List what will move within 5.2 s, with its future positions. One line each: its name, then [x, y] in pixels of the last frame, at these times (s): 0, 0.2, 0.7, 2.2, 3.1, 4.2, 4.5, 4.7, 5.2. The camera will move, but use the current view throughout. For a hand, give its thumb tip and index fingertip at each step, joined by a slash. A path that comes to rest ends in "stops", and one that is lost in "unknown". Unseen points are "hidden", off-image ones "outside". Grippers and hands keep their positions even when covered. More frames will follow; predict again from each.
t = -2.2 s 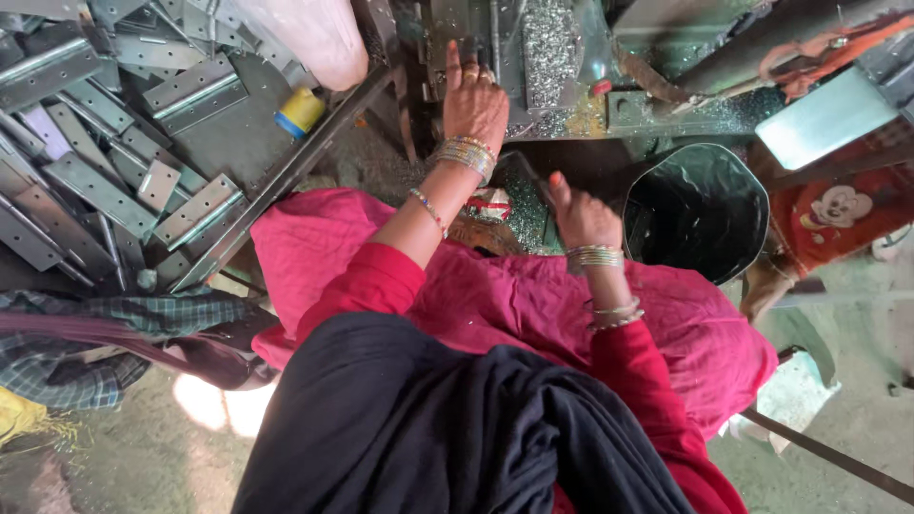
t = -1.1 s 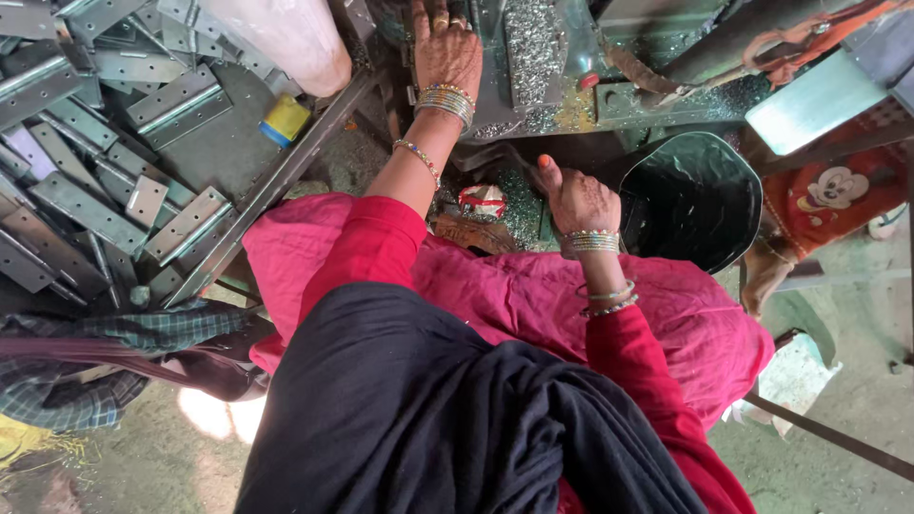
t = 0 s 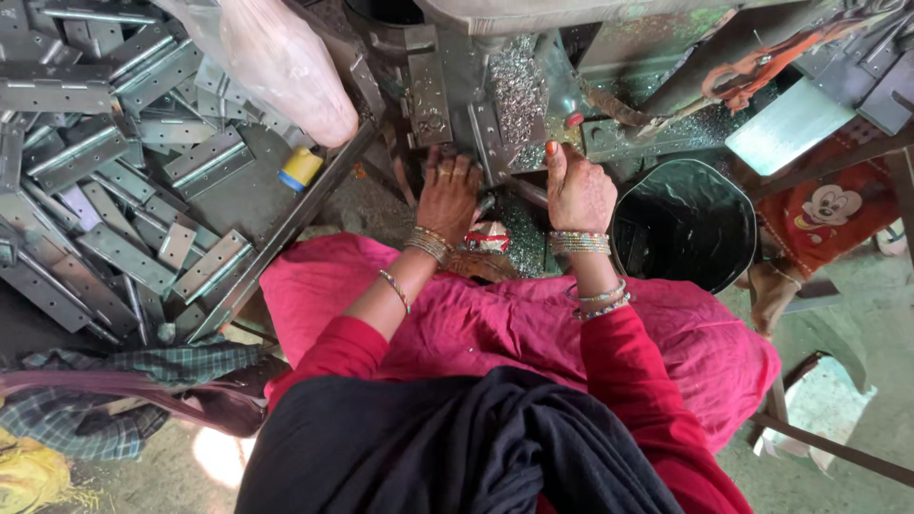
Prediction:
steel hinge with holes: [487, 141] [507, 137] [509, 104] [469, 94] [470, 61] hidden hidden hidden hidden
steel hinge with holes: [208, 161] [208, 161] [208, 161] [208, 161] [208, 161] [213, 161] [254, 173] [253, 176] [458, 115]
left hand: [479, 196]/[469, 160] [486, 144]/[494, 127] [503, 151]/[495, 118] [476, 137]/[467, 124] [472, 96]/[468, 93] [246, 182]/[188, 147] [276, 189]/[238, 175] [273, 193]/[234, 171] [453, 124]/[453, 116]
right hand: [552, 143]/[558, 158] [561, 144]/[554, 160] [569, 141]/[564, 159] [539, 198]/[561, 218] [539, 206]/[559, 228] [537, 196]/[563, 182] [539, 191]/[569, 183] [534, 198]/[563, 183] [533, 197]/[565, 194]

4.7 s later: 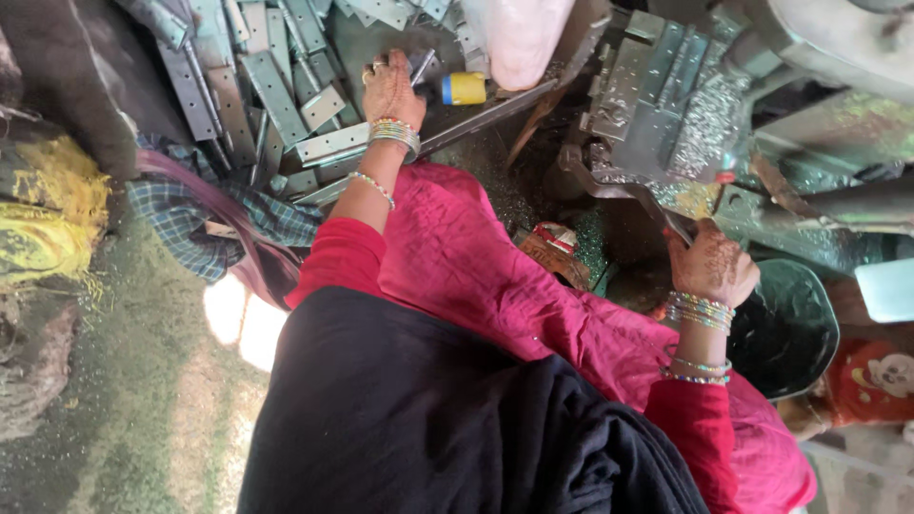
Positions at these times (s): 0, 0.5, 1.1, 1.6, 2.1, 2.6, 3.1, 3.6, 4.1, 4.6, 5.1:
bent metal press lever: [657, 213] [665, 207] [652, 223] [640, 230] [642, 227] [646, 223] [644, 223] [680, 234] [679, 226] [642, 241] [636, 235]
steel hinge with holes: [420, 69] [666, 117] [686, 86] [687, 96] [687, 87] [700, 64] [702, 46] [667, 179] [674, 125] [686, 114] [692, 86]
left hand: [416, 94]/[395, 52] [638, 120]/[640, 112] [652, 129]/[656, 108] [642, 144]/[646, 126] [652, 128]/[648, 115] [659, 103]/[662, 85] [654, 82]/[663, 62] [643, 178]/[662, 161] [645, 153]/[642, 138] [656, 144]/[659, 119] [658, 145]/[652, 122]
right hand: [667, 232]/[701, 232] [667, 230]/[698, 243] [647, 239]/[665, 265] [642, 246]/[653, 269] [638, 241]/[652, 266] [636, 246]/[655, 271] [637, 243]/[651, 262] [729, 212]/[726, 231] [722, 204]/[725, 229] [653, 253]/[662, 276] [654, 253]/[660, 282]

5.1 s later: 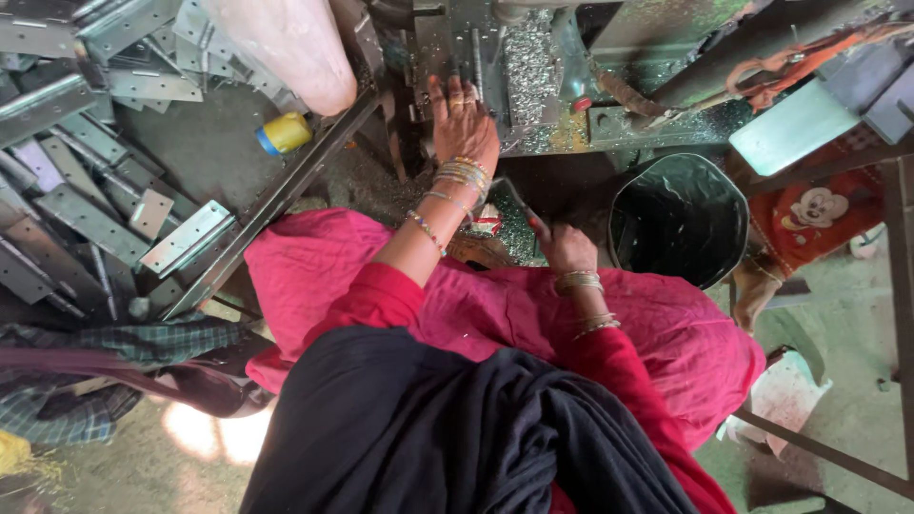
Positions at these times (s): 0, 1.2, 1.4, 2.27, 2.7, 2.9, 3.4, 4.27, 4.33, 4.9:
bent metal press lever: [520, 201] [526, 196] [534, 199] [533, 198] [544, 204] [539, 193] [538, 181] [538, 187] [543, 176] [539, 175]
steel hinge with holes: [476, 63] [466, 33] hidden hidden hidden hidden hidden hidden hidden hidden
steel hinge with holes: [188, 238] [188, 238] [188, 238] [184, 206] [467, 96] [490, 63] [486, 82] [494, 119] [498, 97] [499, 90]
left hand: [487, 120]/[475, 101] [469, 75]/[467, 52] [403, 158]/[394, 127] [210, 214]/[200, 190] [452, 109]/[452, 80] [490, 108]/[491, 85] [497, 116]/[488, 101] [498, 162]/[489, 138] [499, 145]/[491, 126] [503, 129]/[494, 121]
right hand: [541, 211]/[561, 233] [540, 215]/[564, 230] [540, 217]/[570, 216] [544, 222]/[571, 225] [548, 224]/[574, 224] [546, 219]/[571, 222] [541, 200]/[571, 208] [542, 205]/[574, 215] [543, 193]/[576, 203] [542, 194]/[575, 199]

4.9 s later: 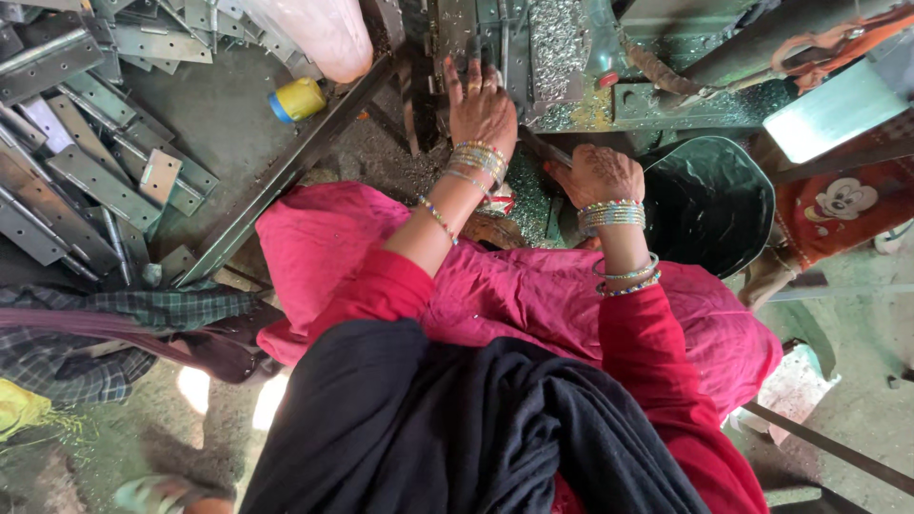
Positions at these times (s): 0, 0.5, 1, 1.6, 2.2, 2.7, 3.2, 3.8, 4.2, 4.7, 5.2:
bent metal press lever: [543, 150] [543, 152] [541, 157] [534, 169] [561, 151] [553, 153] [539, 163] [532, 179] [529, 168] stops
steel hinge with holes: [501, 57] [498, 42] [495, 25] outside [510, 114] [501, 67] [503, 53] [497, 56] [489, 29] stops
left hand: [506, 101]/[497, 92] [502, 97]/[493, 92] [496, 75]/[493, 64] [487, 17]/[483, 6] [492, 153]/[499, 125] [499, 99]/[494, 93] [506, 88]/[496, 61] [496, 101]/[487, 81] [499, 80]/[486, 68] [498, 88]/[483, 81] [499, 86]/[487, 89]
right hand: [546, 171]/[581, 177] [548, 177]/[582, 183] [542, 187]/[574, 200] [538, 193]/[567, 204] [575, 104]/[590, 115] [586, 103]/[595, 115] [559, 164]/[584, 189] [553, 188]/[568, 210] [553, 175]/[574, 201] stops

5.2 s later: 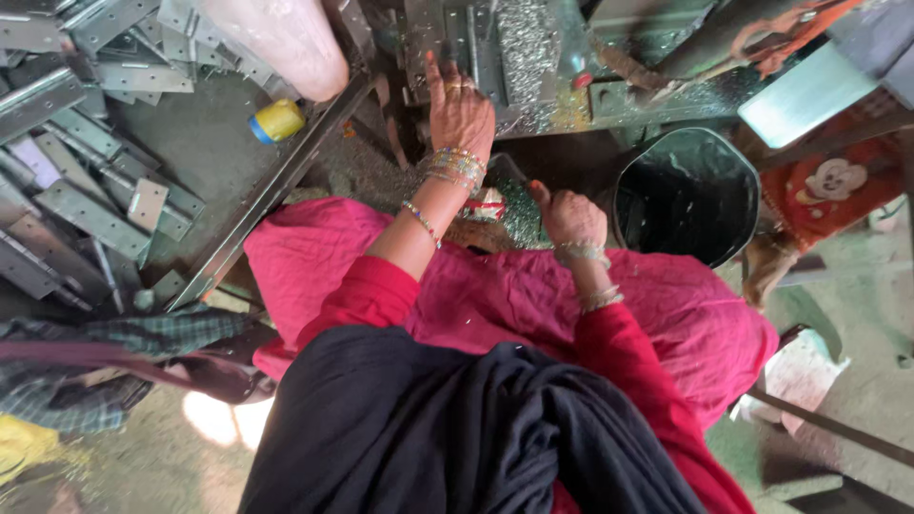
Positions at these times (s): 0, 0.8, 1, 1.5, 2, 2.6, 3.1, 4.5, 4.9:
bent metal press lever: [520, 176] [522, 169] [516, 185] [522, 155] [525, 163] [560, 157] [560, 157] [544, 159] [540, 162]
steel hinge with holes: [471, 43] [466, 19] [468, 11] hidden hidden hidden hidden hidden hidden
steel hinge with holes: hidden hidden hidden hidden [177, 199] [490, 146] [518, 155] [495, 54] [485, 53]
left hand: [483, 94]/[471, 97] [459, 41]/[449, 37] [464, 31]/[459, 28] [440, 67]/[431, 32] [182, 211]/[142, 191] [466, 155]/[461, 121] [500, 141]/[505, 128] [502, 91]/[491, 79] [490, 92]/[480, 89]
right hand: [537, 180]/[561, 208] [546, 176]/[566, 196] [536, 196]/[553, 214] [540, 130]/[567, 147] [546, 141]/[573, 152] [484, 199]/[503, 138] [551, 179]/[575, 132] [545, 180]/[570, 181] [544, 185]/[575, 191]

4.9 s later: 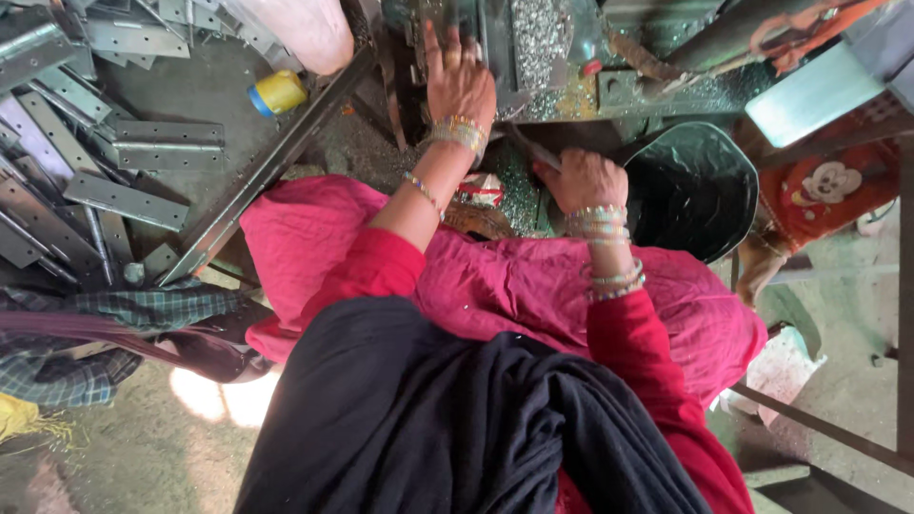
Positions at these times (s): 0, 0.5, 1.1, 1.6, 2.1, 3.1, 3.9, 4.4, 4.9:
bent metal press lever: [534, 150] [532, 150] [530, 167] [525, 179] [543, 151] [525, 140] [519, 166] [524, 159] [534, 166]
steel hinge with holes: [480, 31] [483, 22] outside outside [496, 92] [485, 40] [469, 22] [475, 0] hidden
left hand: [484, 74]/[474, 70] [484, 64]/[481, 51] [474, 8]/[469, 4] [470, 18]/[468, 2] [478, 144]/[478, 117] [481, 86]/[477, 50] [476, 83]/[467, 78] [472, 34]/[466, 31] [467, 23]/outside
right hand: [537, 175]/[569, 182] [535, 184]/[570, 189] [528, 188]/[561, 198] [527, 196]/[550, 204] [561, 100]/[581, 109] [546, 145]/[569, 162] [545, 179]/[561, 200] [548, 168]/[566, 187] [550, 189]/[566, 200]

